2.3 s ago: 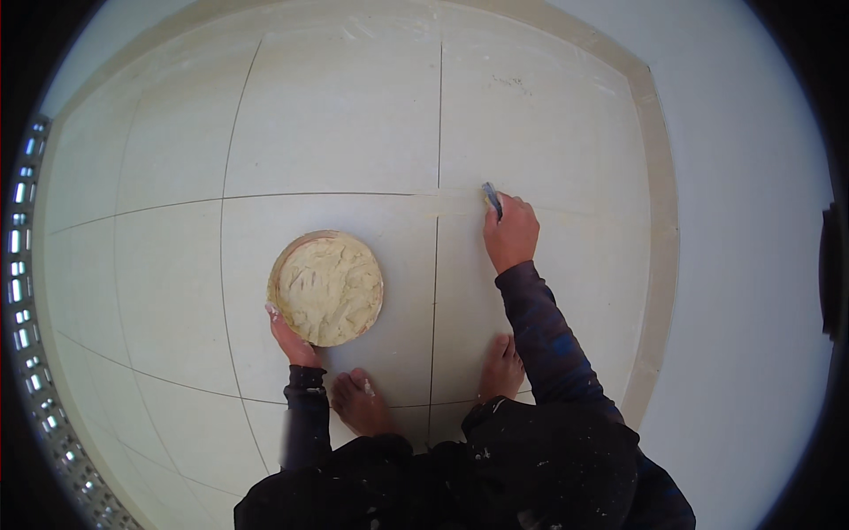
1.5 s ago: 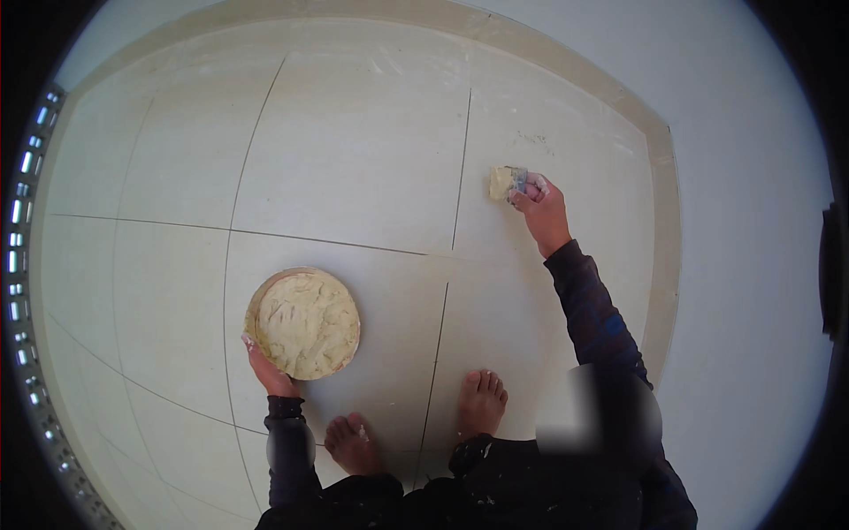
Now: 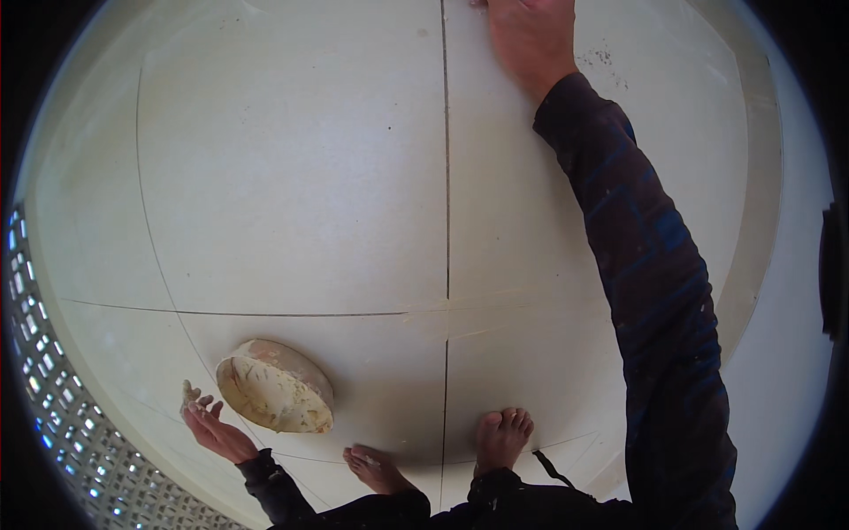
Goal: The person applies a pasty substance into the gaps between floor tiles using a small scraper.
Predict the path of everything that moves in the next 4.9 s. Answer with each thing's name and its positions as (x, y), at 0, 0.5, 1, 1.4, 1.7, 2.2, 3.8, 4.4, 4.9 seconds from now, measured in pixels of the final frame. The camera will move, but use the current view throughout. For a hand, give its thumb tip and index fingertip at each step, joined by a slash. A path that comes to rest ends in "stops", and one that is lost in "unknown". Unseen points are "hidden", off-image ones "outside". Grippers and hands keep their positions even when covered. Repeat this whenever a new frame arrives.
left hand: (189, 406)/(193, 386) (383, 312)/(416, 273) (426, 248)/(449, 190) (438, 248)/(429, 176) (435, 193)/(396, 96) (441, 155)/(407, 71) (429, 273)/(400, 168) (433, 202)/(420, 88) (305, 257)/(266, 182)

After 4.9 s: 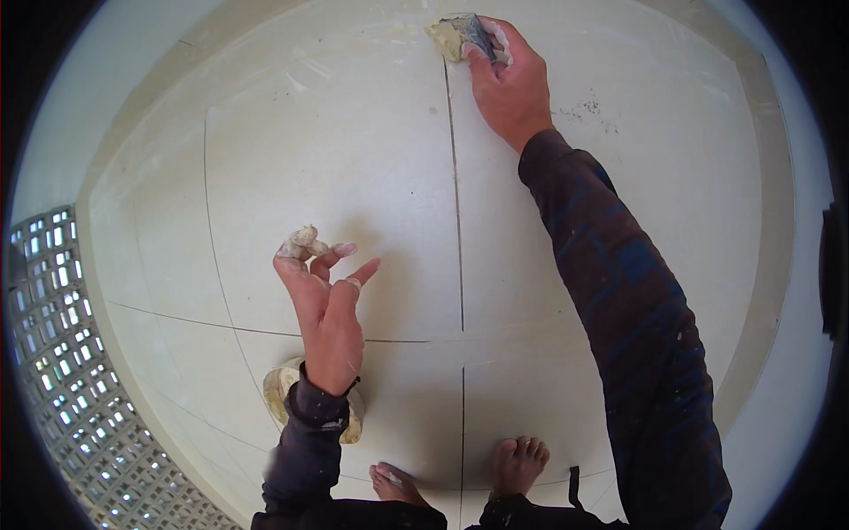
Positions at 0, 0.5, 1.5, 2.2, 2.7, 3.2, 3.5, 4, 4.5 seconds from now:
small blue-grey scraper: (459, 36) (432, 59) (442, 35) (488, 291) (443, 349) (458, 254) (463, 361) (478, 362) (459, 373)
left hand: (347, 292)/(316, 233) (313, 356)/(275, 306) (283, 408)/(253, 368) (283, 417)/(257, 378) (286, 412)/(258, 373) (288, 411)/(260, 369) (283, 413)/(257, 372) (283, 414)/(259, 374) (289, 410)/(261, 367)
right hand: (471, 47)/(468, 25) (465, 62)/(446, 49) (465, 42)/(449, 30) (501, 303)/(487, 281) (470, 346)/(458, 334) (489, 269)/(466, 255) (486, 376)/(468, 361) (494, 364)/(481, 351) (490, 379)/(471, 367)

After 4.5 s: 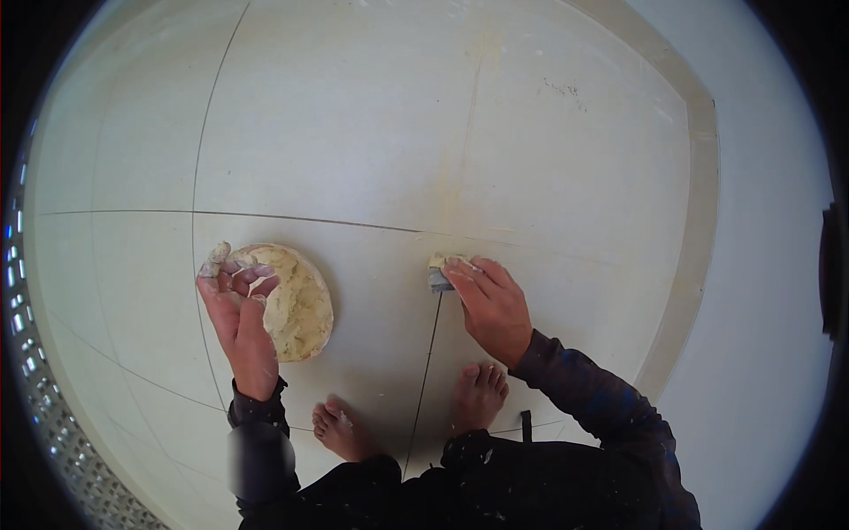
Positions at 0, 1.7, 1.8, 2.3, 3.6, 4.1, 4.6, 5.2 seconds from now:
small blue-grey scraper: (442, 273) (470, 113) (457, 184) (470, 52) (415, 236) (401, 252) (350, 177) (481, 165)
round tub of grout paste: (281, 302) (281, 302) (281, 302) (281, 302) (281, 302) (274, 297) (267, 297) (260, 289)
left hand: (253, 298)/(226, 246) (235, 304)/(204, 260) (237, 301)/(205, 253) (233, 310)/(202, 264) (208, 325)/(180, 290) (234, 352)/(199, 331) (222, 359)/(179, 345) (231, 358)/(201, 345)
right hand: (470, 281)/(457, 263) (491, 119)/(480, 103) (475, 196)/(463, 180) (483, 65)/(476, 52) (430, 253)/(424, 235) (423, 265)/(411, 251) (371, 175)/(362, 168) (497, 167)/(486, 158)

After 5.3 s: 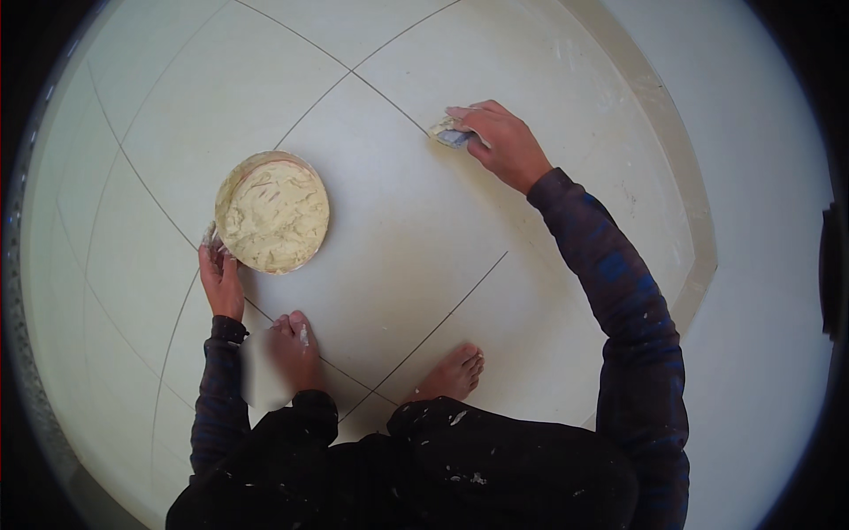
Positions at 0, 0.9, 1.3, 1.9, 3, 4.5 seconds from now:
small blue-grey scraper: (451, 132) (563, 207) (483, 209) (333, 65) (349, 38) outside
left hand: (227, 252)/(216, 231) (223, 249)/(206, 225) (206, 227)/(189, 205) (208, 228)/(201, 213) (204, 225)/(196, 210) (183, 190)/(179, 177)
right hand: (473, 139)/(456, 123) (575, 223)/(568, 198) (502, 219)/(486, 199) (353, 56)/(335, 56) (377, 28)/(353, 30) outside

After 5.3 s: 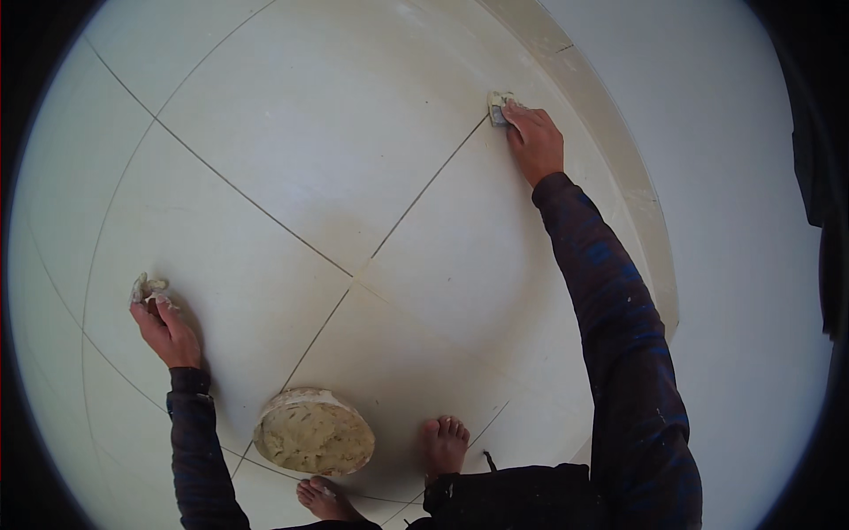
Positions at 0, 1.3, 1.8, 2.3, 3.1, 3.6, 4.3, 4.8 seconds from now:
small blue-grey scraper: (500, 110) (467, 163) (502, 104) (506, 148) (434, 235) (481, 199) (467, 108) (527, 90)
right hand: (516, 132)/(508, 112) (481, 189)/(475, 168) (505, 117)/(508, 99) (507, 162)/(509, 135) (458, 253)/(445, 236) (499, 209)/(489, 195) (495, 120)/(479, 104) (529, 91)/(528, 76)

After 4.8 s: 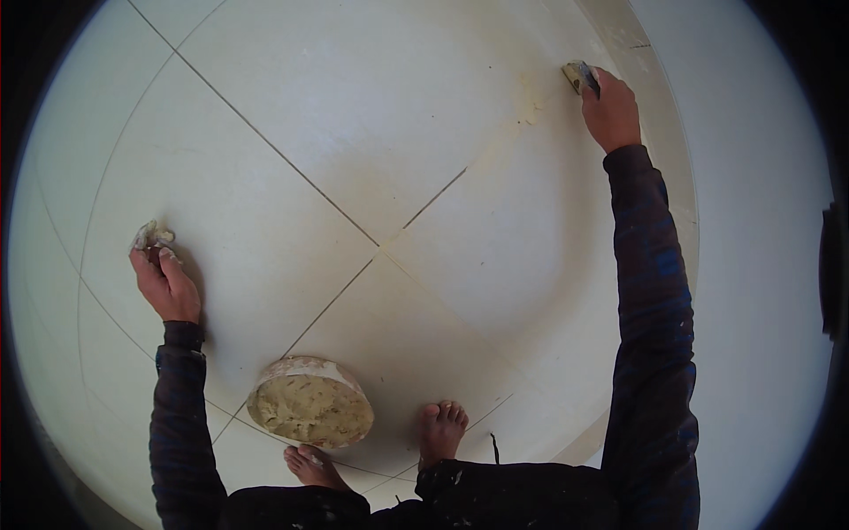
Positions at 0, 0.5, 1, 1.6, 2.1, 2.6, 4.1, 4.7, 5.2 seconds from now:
small blue-grey scraper: (581, 79) (443, 186) (583, 79) (554, 117) (472, 138) (450, 200) (383, 259) (418, 271) (360, 297)
right hand: (583, 80)/(583, 65) (464, 207)/(461, 182) (585, 88)/(586, 71) (553, 130)/(558, 107) (487, 159)/(481, 131) (474, 217)/(456, 200) (405, 282)/(392, 252) (449, 287)/(425, 269) (383, 318)/(366, 292)

